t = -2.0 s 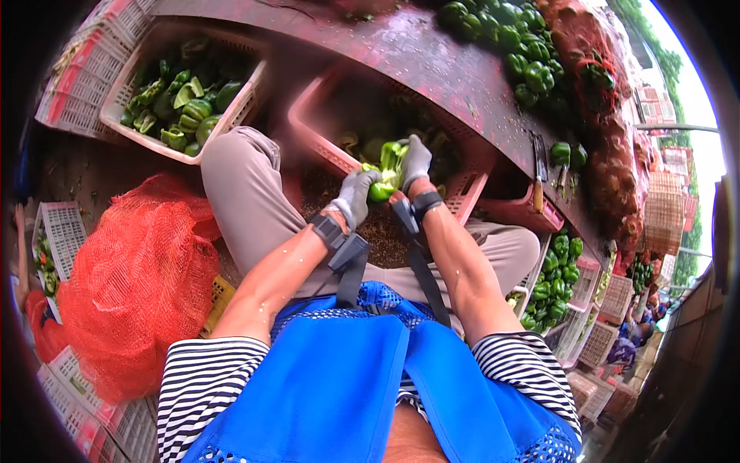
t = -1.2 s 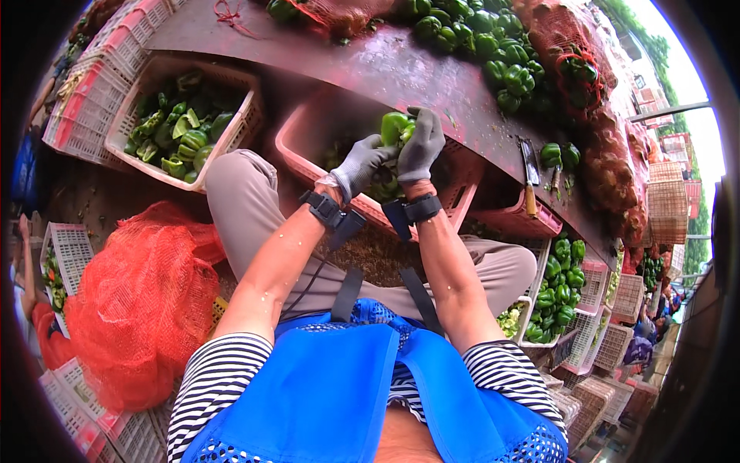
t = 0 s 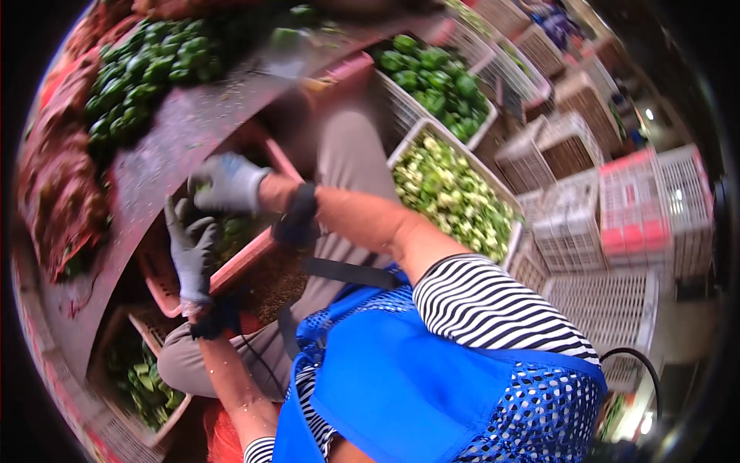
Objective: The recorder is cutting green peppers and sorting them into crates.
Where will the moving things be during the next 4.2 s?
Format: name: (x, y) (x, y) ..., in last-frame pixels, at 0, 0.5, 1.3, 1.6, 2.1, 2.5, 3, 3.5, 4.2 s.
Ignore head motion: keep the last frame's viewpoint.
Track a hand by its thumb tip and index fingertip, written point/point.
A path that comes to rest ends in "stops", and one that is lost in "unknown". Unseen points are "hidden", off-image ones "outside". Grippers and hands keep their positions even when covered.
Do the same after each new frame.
green bell pepper: (284, 39) (284, 39) (295, 38) (278, 36) (207, 234) (208, 246) (210, 261) (212, 275) (233, 260)
left hand: (208, 224)/(168, 193) (237, 224)/(232, 205) (234, 217)/(225, 201) (228, 215)/(216, 197) (184, 245)/(197, 225) (210, 275)/(213, 257) (208, 280)/(215, 259) (179, 285)/(201, 261) (206, 250)/(231, 243)
right hand: (197, 197)/(191, 183) (508, 201)/(515, 193) (290, 46)/(307, 25) (269, 49)/(280, 27) (191, 229)/(185, 214) (210, 279)/(214, 271) (207, 273)/(214, 268) (200, 239)/(187, 218) (230, 250)/(209, 245)

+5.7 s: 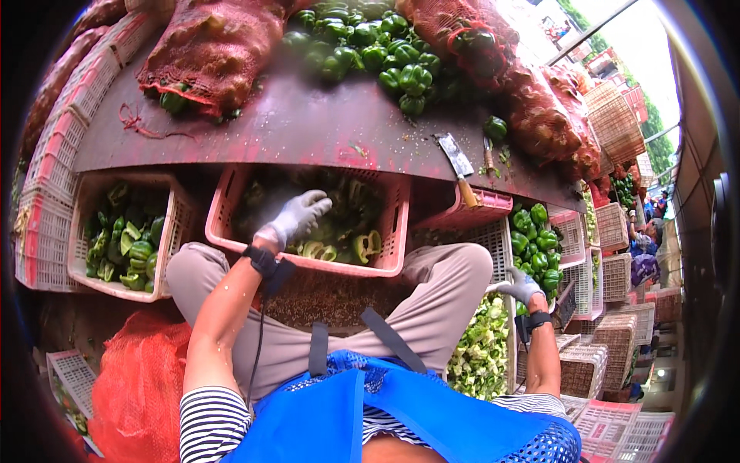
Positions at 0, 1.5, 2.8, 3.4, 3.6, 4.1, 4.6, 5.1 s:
green bell pepper: hidden (299, 189) (304, 198) (308, 215) (275, 199) hidden hidden hidden
green bell pepper: hidden (382, 85) (382, 85) (382, 85) (382, 85) (382, 85) (390, 73) (334, 85)
left hand: (325, 201)/(322, 195) (286, 179)/(306, 175) (298, 206)/(302, 181) (308, 219)/(311, 208) (277, 208)/(269, 185) (312, 232)/(307, 212) (325, 221)/(321, 202) (311, 193)/(303, 177)
right hand: (495, 289)/(505, 269) (283, 197)/(290, 161) (296, 189)/(303, 185) (314, 251)/(314, 237) (381, 204)/(382, 192) (492, 272)/(503, 256) (389, 73)/(401, 66) (327, 95)/(336, 77)

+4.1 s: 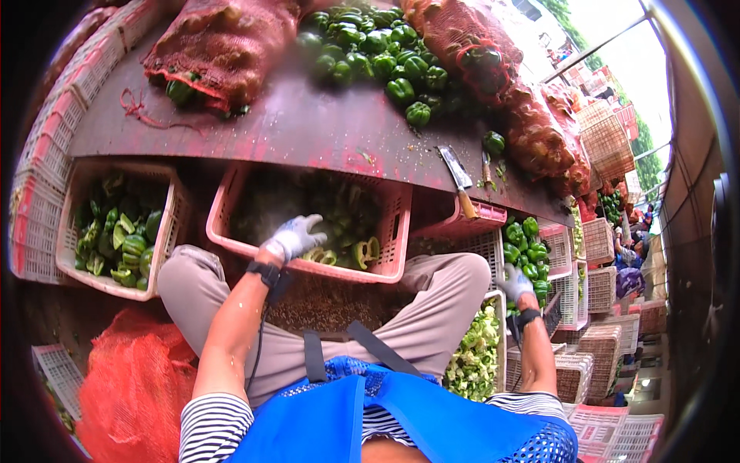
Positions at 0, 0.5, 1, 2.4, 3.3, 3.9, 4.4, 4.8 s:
green bell pepper: (400, 91) (402, 84) (351, 90) (284, 205) (294, 226) hidden hidden hidden
left hand: (320, 237)/(314, 216) (335, 227)/(330, 207) (324, 197)/(313, 181) (276, 197)/(281, 170) (295, 214)/(300, 201) (310, 218)/(297, 196) (340, 225)/(335, 207) (335, 227)/(332, 207)
right hand: (489, 281)/(499, 266) (399, 83)/(410, 77) (340, 101)/(349, 83) (317, 185)/(335, 169) (302, 227)/(306, 218) (481, 235)/(491, 229) (463, 176)/(473, 168) (420, 92)/(440, 101)

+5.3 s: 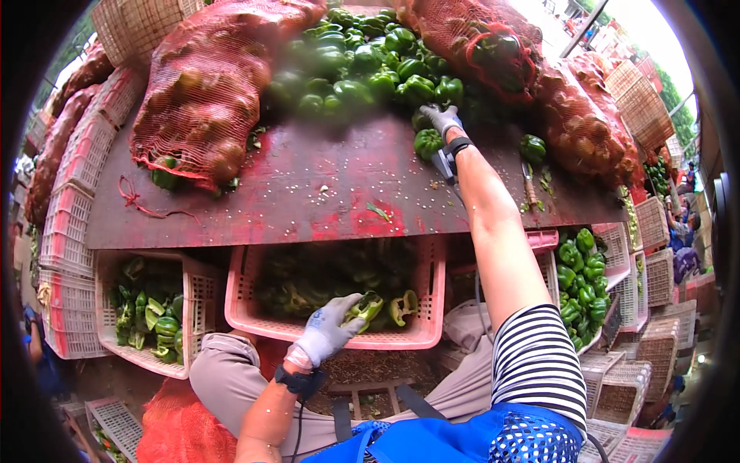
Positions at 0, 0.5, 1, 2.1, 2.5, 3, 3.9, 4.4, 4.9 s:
large dark green bell pepper: (425, 118) (411, 124) (296, 316) hidden hidden hidden (310, 357) (310, 356) (300, 375)
left hand: (360, 319)/(356, 292) (352, 310)/(346, 284) (270, 318)/(292, 297) (289, 334)/(307, 323) (291, 331)/(306, 324) (322, 340)/(326, 334) (288, 345)/(314, 342) (296, 369)/(298, 345) (287, 389)/(282, 345)
right hand: (421, 109)/(452, 104) (401, 122)/(415, 103) (292, 324)/(282, 283) (280, 339)/(293, 328) (278, 335)/(293, 329) (278, 346)/(285, 329) (296, 362)/(293, 338) (291, 344)/(292, 322) (230, 369)/(238, 325)

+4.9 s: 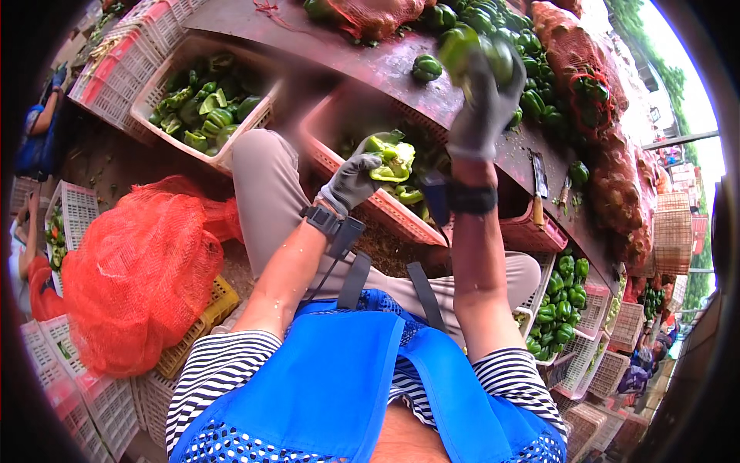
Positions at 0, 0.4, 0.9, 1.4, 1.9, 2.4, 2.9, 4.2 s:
large dark green bell pepper: (390, 159) (366, 148) (372, 151) (367, 134) hidden hidden hidden hidden
green bell pepper: (427, 68) (427, 68) (427, 68) (427, 68) (427, 68) (433, 69) (434, 100) (373, 190)
left hand: (375, 160)/(389, 130) (342, 137)/(370, 127) (359, 137)/(379, 133) (357, 119)/(360, 109) (233, 49)/(208, 51) (432, 70)/(430, 49) (444, 88)/(441, 95) (354, 165)/(370, 178)
right hand: (461, 53)/(486, 43) (379, 130)/(357, 91) (378, 169)/(368, 149) (366, 122)/(366, 115) (540, 164)/(536, 156) (512, 335)/(518, 330) (523, 177)/(523, 169) (365, 150)/(368, 160)

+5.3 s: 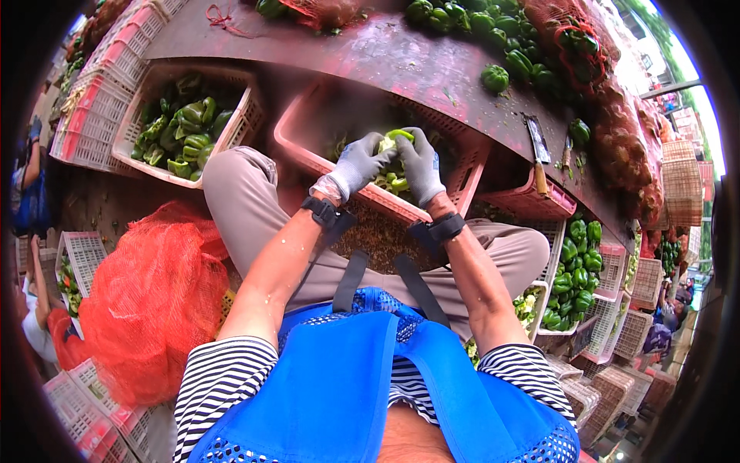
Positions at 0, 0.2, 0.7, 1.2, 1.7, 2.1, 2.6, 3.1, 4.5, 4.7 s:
green bell pepper: (394, 141) (396, 144) (397, 136) (402, 155) (447, 195) (453, 195) hidden hidden hidden hidden
small green bell pepper: (495, 79) (495, 79) (495, 79) (495, 79) (495, 79) (495, 79) (495, 79) (495, 79) (379, 148) hidden
left hand: (392, 149)/(380, 147) (392, 147)/(387, 155) (392, 143)/(393, 155) (391, 160)/(391, 165) (416, 178)/(411, 180) (411, 154)/(412, 158) (463, 173)/(472, 174) (415, 158)/(421, 165) (363, 142)/(380, 140) (361, 136)/(373, 137)
right hand: (395, 136)/(394, 133) (398, 139)/(397, 135) (395, 133)/(398, 128) (393, 155)/(391, 149) (412, 179)/(412, 169) (435, 174)/(442, 170) (466, 194)/(465, 170) (533, 298)/(541, 289) (359, 143)/(364, 130) (365, 127)/(367, 124)

